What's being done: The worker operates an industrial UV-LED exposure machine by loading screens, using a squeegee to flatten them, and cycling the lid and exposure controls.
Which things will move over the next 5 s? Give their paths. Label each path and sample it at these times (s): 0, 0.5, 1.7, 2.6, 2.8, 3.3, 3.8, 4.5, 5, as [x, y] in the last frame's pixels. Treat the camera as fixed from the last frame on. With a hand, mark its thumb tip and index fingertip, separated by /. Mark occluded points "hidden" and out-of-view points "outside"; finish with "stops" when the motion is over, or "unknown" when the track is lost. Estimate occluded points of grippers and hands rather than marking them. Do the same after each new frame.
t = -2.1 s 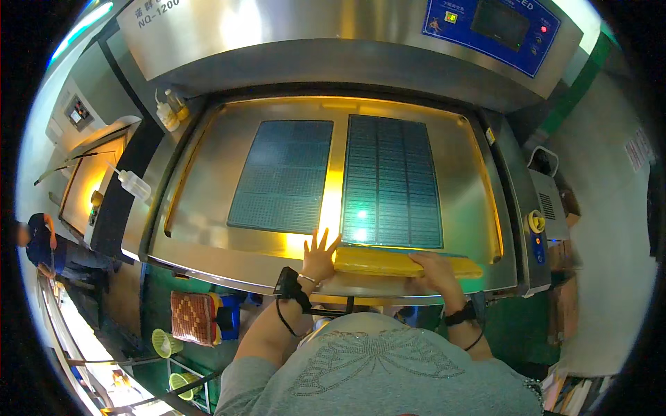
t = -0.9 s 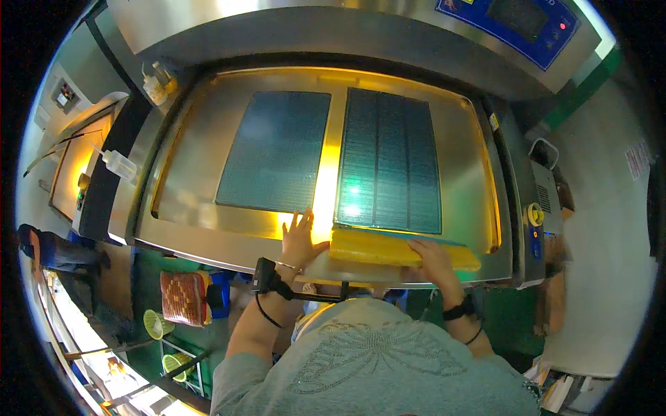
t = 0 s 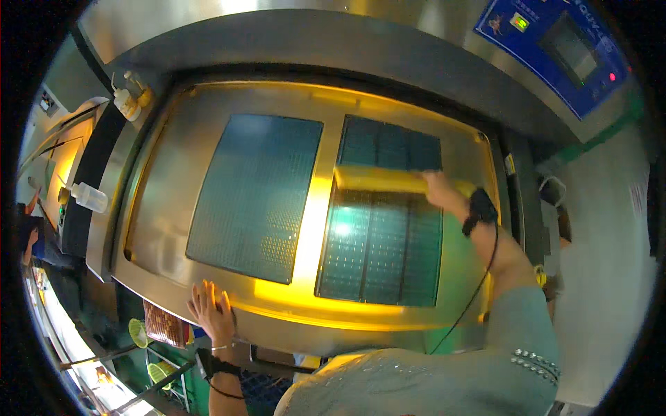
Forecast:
yellow squeegee: [401, 182] [393, 157] [266, 189] [381, 317] [412, 319] [404, 291] [417, 370] [411, 314] [387, 289]
left hand: [222, 297]/[209, 284] [223, 294]/[211, 282] [170, 280]/[151, 267] [308, 306]/[311, 291] [332, 311]/[332, 292] [325, 287]/[309, 269] [360, 343]/[358, 324] [301, 335]/[301, 320] [257, 358]/[251, 348]
right hand: [429, 188]/[413, 175] [422, 171]/[411, 158] [299, 195]/[298, 190] [506, 316]/[516, 312] [519, 314]/[528, 309] [515, 305]/[520, 303] [391, 353]/[393, 343] [398, 320]/[400, 313] [369, 301]/[374, 294]

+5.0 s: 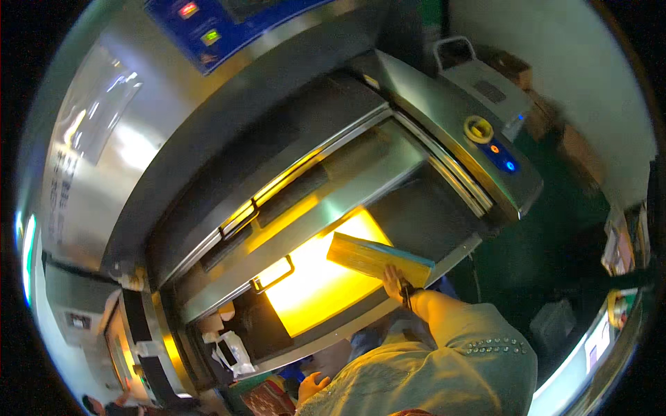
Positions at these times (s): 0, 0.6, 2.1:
yellow squeegee: [380, 261] [390, 282] hidden
lower steel-framed exposure lid with black handle: [297, 213] [286, 229] [234, 259]
left hand: [323, 378]/[319, 374] [288, 325]/[292, 326] [228, 354]/[238, 338]
right hand: [383, 280]/[384, 272] [325, 320]/[315, 312] [257, 351]/[239, 341]

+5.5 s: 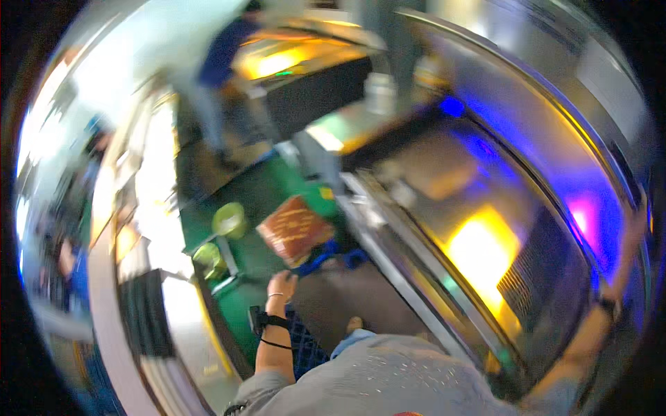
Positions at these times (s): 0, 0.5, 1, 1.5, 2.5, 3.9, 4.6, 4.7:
lower steel-framed exposure lid with black handle: [557, 151] [585, 194] stops
dark green circuit panel with fine grid: [304, 343] hidden hidden hidden [150, 313] stops
dark green circuit panel with rows of slots: [541, 265] [541, 265] [569, 280] [554, 372] outside outside stops
dark circuit panel with eight rectangles: hidden hidden hidden hidden hidden outside [522, 270] [524, 274]
left hand: [296, 278]/[289, 273] [473, 269]/[472, 269] [484, 291]/[477, 292] [473, 310]/[482, 302] [466, 344]/[494, 343] [469, 355]/[474, 360] [479, 283]/[477, 280] [480, 283]/[478, 280]
right hand: [633, 196]/[642, 184] [521, 340]/[527, 339] [514, 347]/[507, 344] [486, 402]/[486, 400] outside outside [538, 318]/[537, 316] [560, 311]/[560, 307]

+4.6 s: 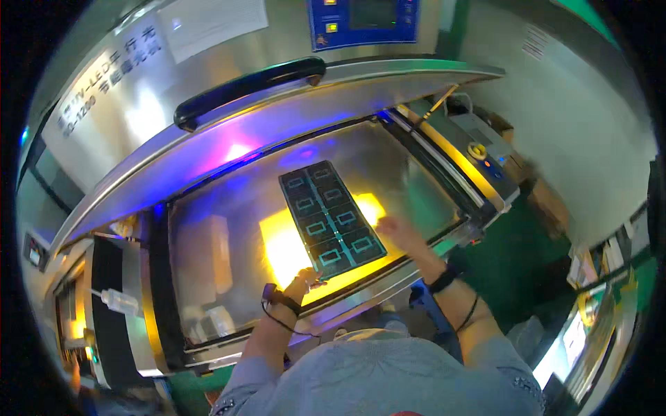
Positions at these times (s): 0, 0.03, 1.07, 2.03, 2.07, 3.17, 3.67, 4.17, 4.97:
lower steel-framed exposure lid with black handle: [260, 130] [260, 130] [216, 151] [293, 238] [294, 241] [306, 233] stops
left hand: [326, 269]/[323, 269] [327, 267]/[323, 267] [343, 285]/[326, 281] [355, 273]/[331, 264] [354, 276]/[330, 266] [338, 304]/[318, 288] [334, 305]/[313, 291] [337, 303]/[316, 288] [351, 299]/[328, 281]
right hand: [382, 234]/[381, 232] [386, 210]/[383, 206] [301, 51]/[291, 43] [368, 326]/[359, 316] [367, 328]/[358, 318] [420, 287]/[422, 274] [413, 295]/[418, 278] [408, 290]/[417, 277] [474, 316]/[467, 313]

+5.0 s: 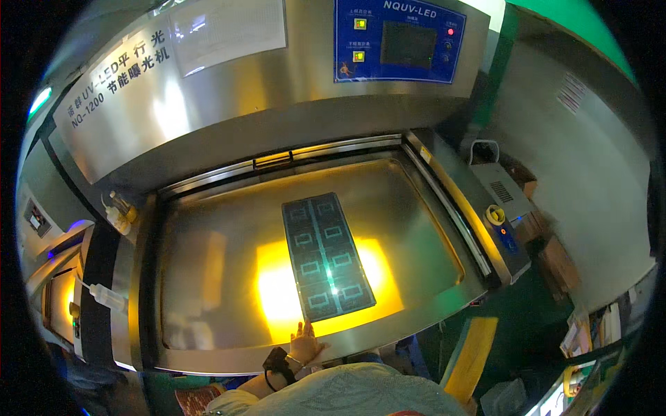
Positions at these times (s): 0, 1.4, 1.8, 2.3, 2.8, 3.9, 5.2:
yellow squeegee: [468, 364] [375, 322] [375, 322] [374, 321] [374, 322] [375, 323] [333, 267]
left hand: [329, 347]/[309, 324] [315, 338]/[307, 317] [312, 340]/[307, 318] unknown
right hand: [452, 381]/[446, 376] [379, 331]/[366, 315] [382, 325]/[365, 316] [381, 326]/[366, 316] [383, 326]/[366, 317] [385, 330]/[368, 317] [354, 263]/[349, 263]

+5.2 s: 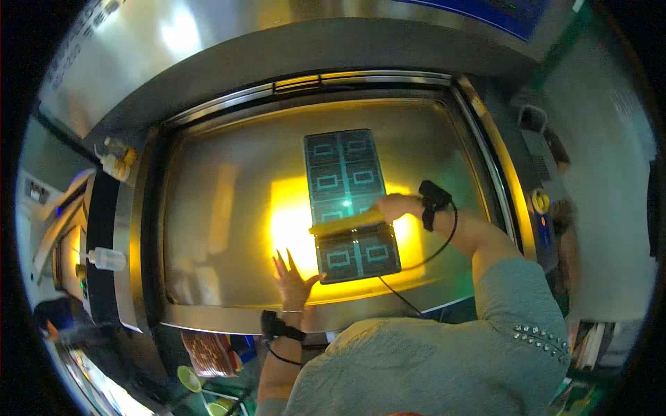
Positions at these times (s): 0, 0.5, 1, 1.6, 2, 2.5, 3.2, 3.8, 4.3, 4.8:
yellow squeegee: [359, 219] [397, 293] [391, 297] [371, 313] [405, 273] [396, 243] [398, 268] [398, 268] hidden hidden
upper steel-framed exposure lid with black handle: hidden hidden hidden hidden [330, 140] [330, 140] [330, 140] [287, 225] [254, 278] [272, 187]
left hand: [323, 279]/[288, 249] [361, 303]/[357, 295] [356, 307]/[352, 303] [359, 317]/[356, 312] [334, 328]/[322, 318] [323, 363]/[312, 359] [301, 294]/[297, 294] [315, 311]/[322, 311] [309, 354]/[320, 342] [243, 292]/[250, 279]
right hand: [384, 219]/[378, 217] [471, 252]/[469, 247] [537, 242]/[541, 240] [406, 312]/[400, 299] [414, 283]/[418, 274] [405, 263]/[408, 254] [352, 279]/[346, 268] [337, 326]/[328, 311] [350, 352]/[345, 340] [373, 379]/[367, 382]

